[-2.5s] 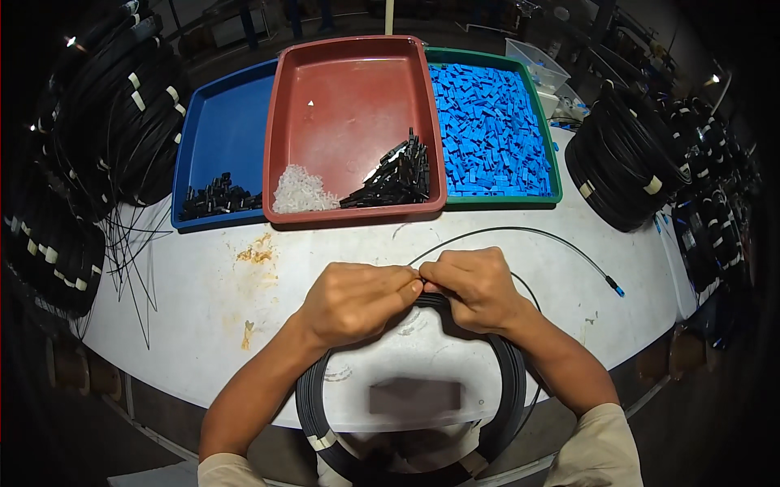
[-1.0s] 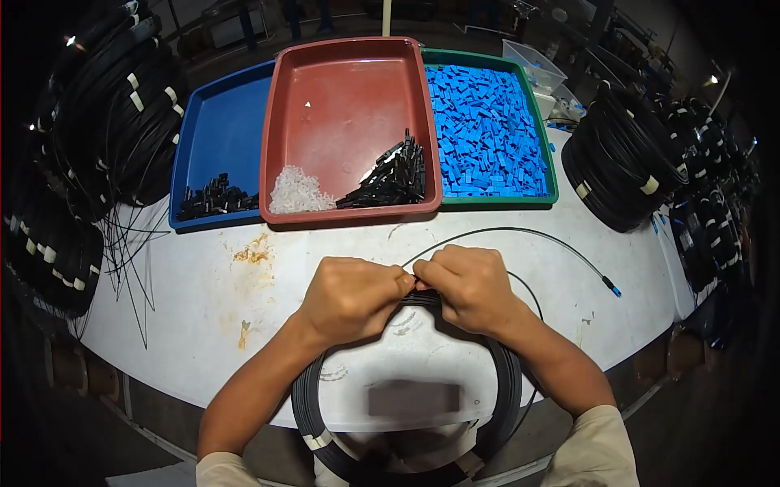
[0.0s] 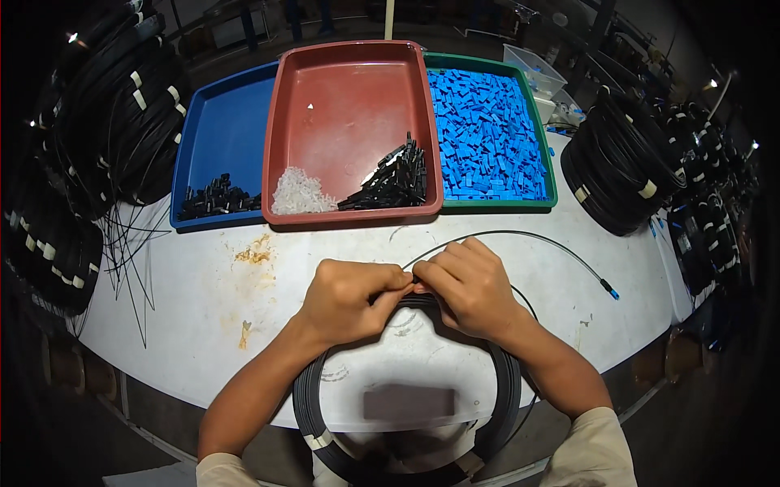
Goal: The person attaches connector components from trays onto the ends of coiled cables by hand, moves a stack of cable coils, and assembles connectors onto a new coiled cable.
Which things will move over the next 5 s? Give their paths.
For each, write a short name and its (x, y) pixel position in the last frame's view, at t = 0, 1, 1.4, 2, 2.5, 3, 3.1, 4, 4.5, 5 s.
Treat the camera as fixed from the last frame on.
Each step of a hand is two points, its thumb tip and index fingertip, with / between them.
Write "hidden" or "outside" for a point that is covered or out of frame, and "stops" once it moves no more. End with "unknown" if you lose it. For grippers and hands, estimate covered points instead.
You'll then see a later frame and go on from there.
left hand: (403, 292)/(404, 282) (407, 293)/(407, 286) (405, 296)/(407, 294) (408, 299)/(407, 298) (404, 294)/(402, 291) (406, 292)/(404, 285) (405, 293)/(405, 291) (392, 280)/(395, 244) (401, 283)/(405, 265) (407, 296)/(415, 284)

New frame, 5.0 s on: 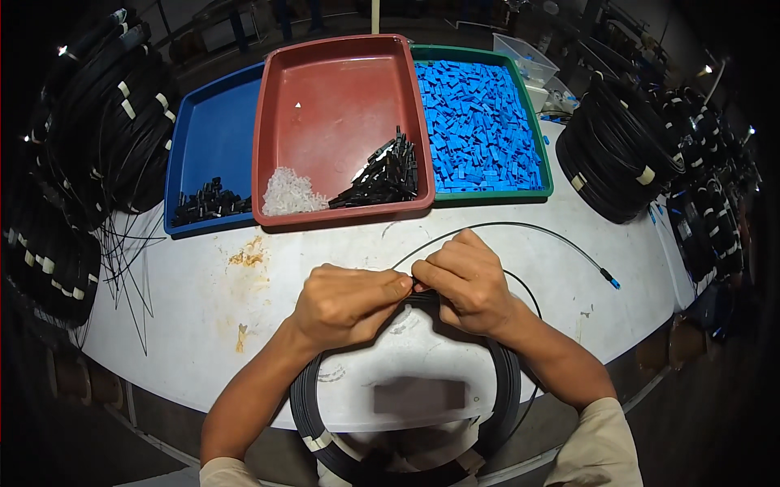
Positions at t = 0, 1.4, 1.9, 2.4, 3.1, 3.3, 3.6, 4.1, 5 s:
black cable coil with blue connectors: (405, 387) (406, 393) (411, 396) (387, 385) (382, 373) (383, 377) (374, 386) (377, 386) (382, 372)
blue connector housing: hidden (379, 230) (375, 229) (444, 250) (544, 281) stops
left hand: (401, 293)/(408, 281) (381, 482)/(393, 462) (410, 469)/(452, 480) (339, 446)/(254, 380) (297, 420)/(288, 398) (298, 421)/(270, 390) (296, 415)/(266, 382) (305, 413)/(262, 380) (270, 306)/(278, 298)
right hand: (422, 287)/(418, 273) (469, 213)/(455, 202) (572, 263)/(563, 256) (566, 285)/(564, 280) (555, 281)/(566, 268) (572, 272)/(589, 256) (562, 218)/(570, 201) (402, 154)/(408, 138) (350, 239)/(337, 235)

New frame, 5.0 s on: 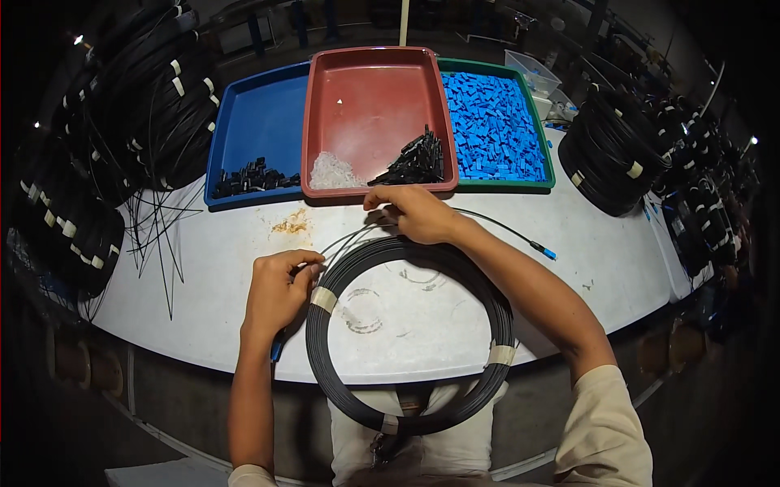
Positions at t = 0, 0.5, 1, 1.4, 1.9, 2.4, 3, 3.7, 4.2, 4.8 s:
black cable coil with blue connectors: (409, 335) (411, 335) (411, 329) (415, 331) (649, 143) (635, 124) stops
left hand: (311, 269)/(318, 263) (310, 297)/(319, 285) (327, 336)/(303, 293) (334, 366)/(307, 316) (555, 148)/(538, 101) (579, 109)/(571, 85) (579, 112)/(569, 89) (587, 100)/(570, 92) (576, 84)/(547, 88) (234, 399)/(233, 385)
right hand: (384, 216)/(373, 212) (468, 246)/(457, 232) (491, 342)/(504, 305) (473, 369)/(507, 319) (684, 222)/(698, 184) (658, 171)/(664, 160) (654, 173)/(661, 160) (658, 173)/(669, 160) (662, 182)/(670, 183) (455, 309)/(448, 309)

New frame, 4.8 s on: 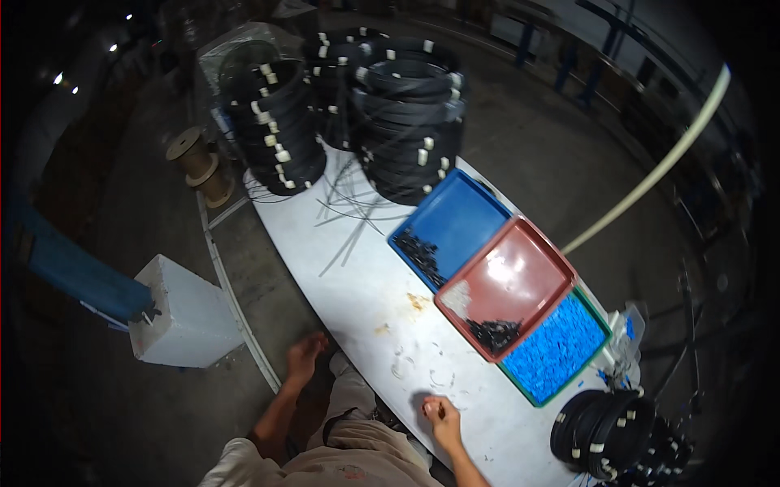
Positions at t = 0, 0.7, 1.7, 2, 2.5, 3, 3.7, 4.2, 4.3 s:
black cable coil with bare ends: (262, 88) (271, 96) (331, 297) (376, 373) (394, 397) (398, 393) stops
left hand: (318, 343)/(322, 335) (246, 105)/(226, 128) (284, 328)/(246, 290) (331, 369)/(326, 337) (361, 369)/(375, 334) (373, 359)/(399, 333) (399, 327)/(409, 314) (414, 354)/(427, 335) (414, 354)/(428, 336)
right hand: (428, 403)/(427, 400) (298, 75)/(334, 77) (375, 304)/(424, 276) (405, 403)/(437, 400) (401, 430)/(431, 435) (409, 441)/(426, 442) (446, 345)/(450, 342) stops

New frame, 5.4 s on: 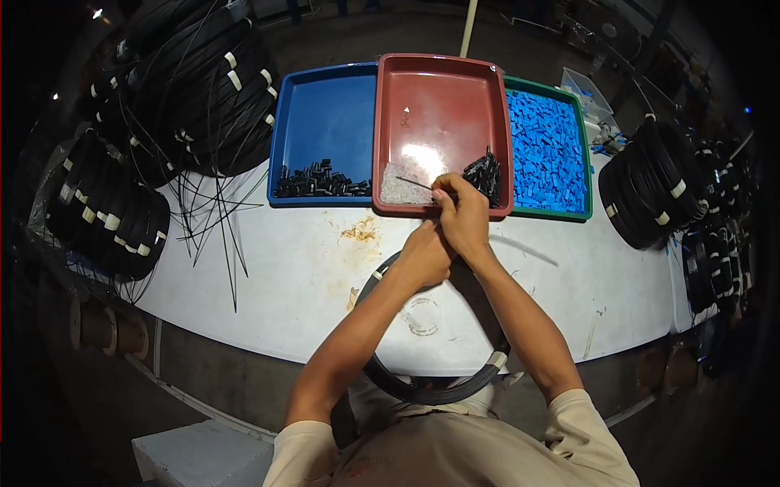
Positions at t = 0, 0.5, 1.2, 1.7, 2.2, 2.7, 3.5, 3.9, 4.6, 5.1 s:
small black connector cap: hidden hidden hidden hidden (285, 234) hidden hidden hidden (328, 162) (405, 209)
left hand: (443, 258)/(456, 242) (439, 263)/(440, 229) (301, 200)/(303, 192) (302, 190)/(305, 186) (309, 161)/(321, 154) (290, 226)/(295, 226) (317, 171)/(321, 163) (312, 176)/(316, 171) (326, 169)/(327, 158) (400, 211)/(401, 202)
right hand: (435, 192)/(437, 185) (455, 213)/(455, 210) (454, 229)/(457, 231) (448, 238)/(451, 236) (446, 241)/(448, 240) (443, 243)/(445, 242) (442, 245)/(444, 244) (441, 247)/(443, 246) (445, 238)/(446, 235) (477, 224)/(477, 223)

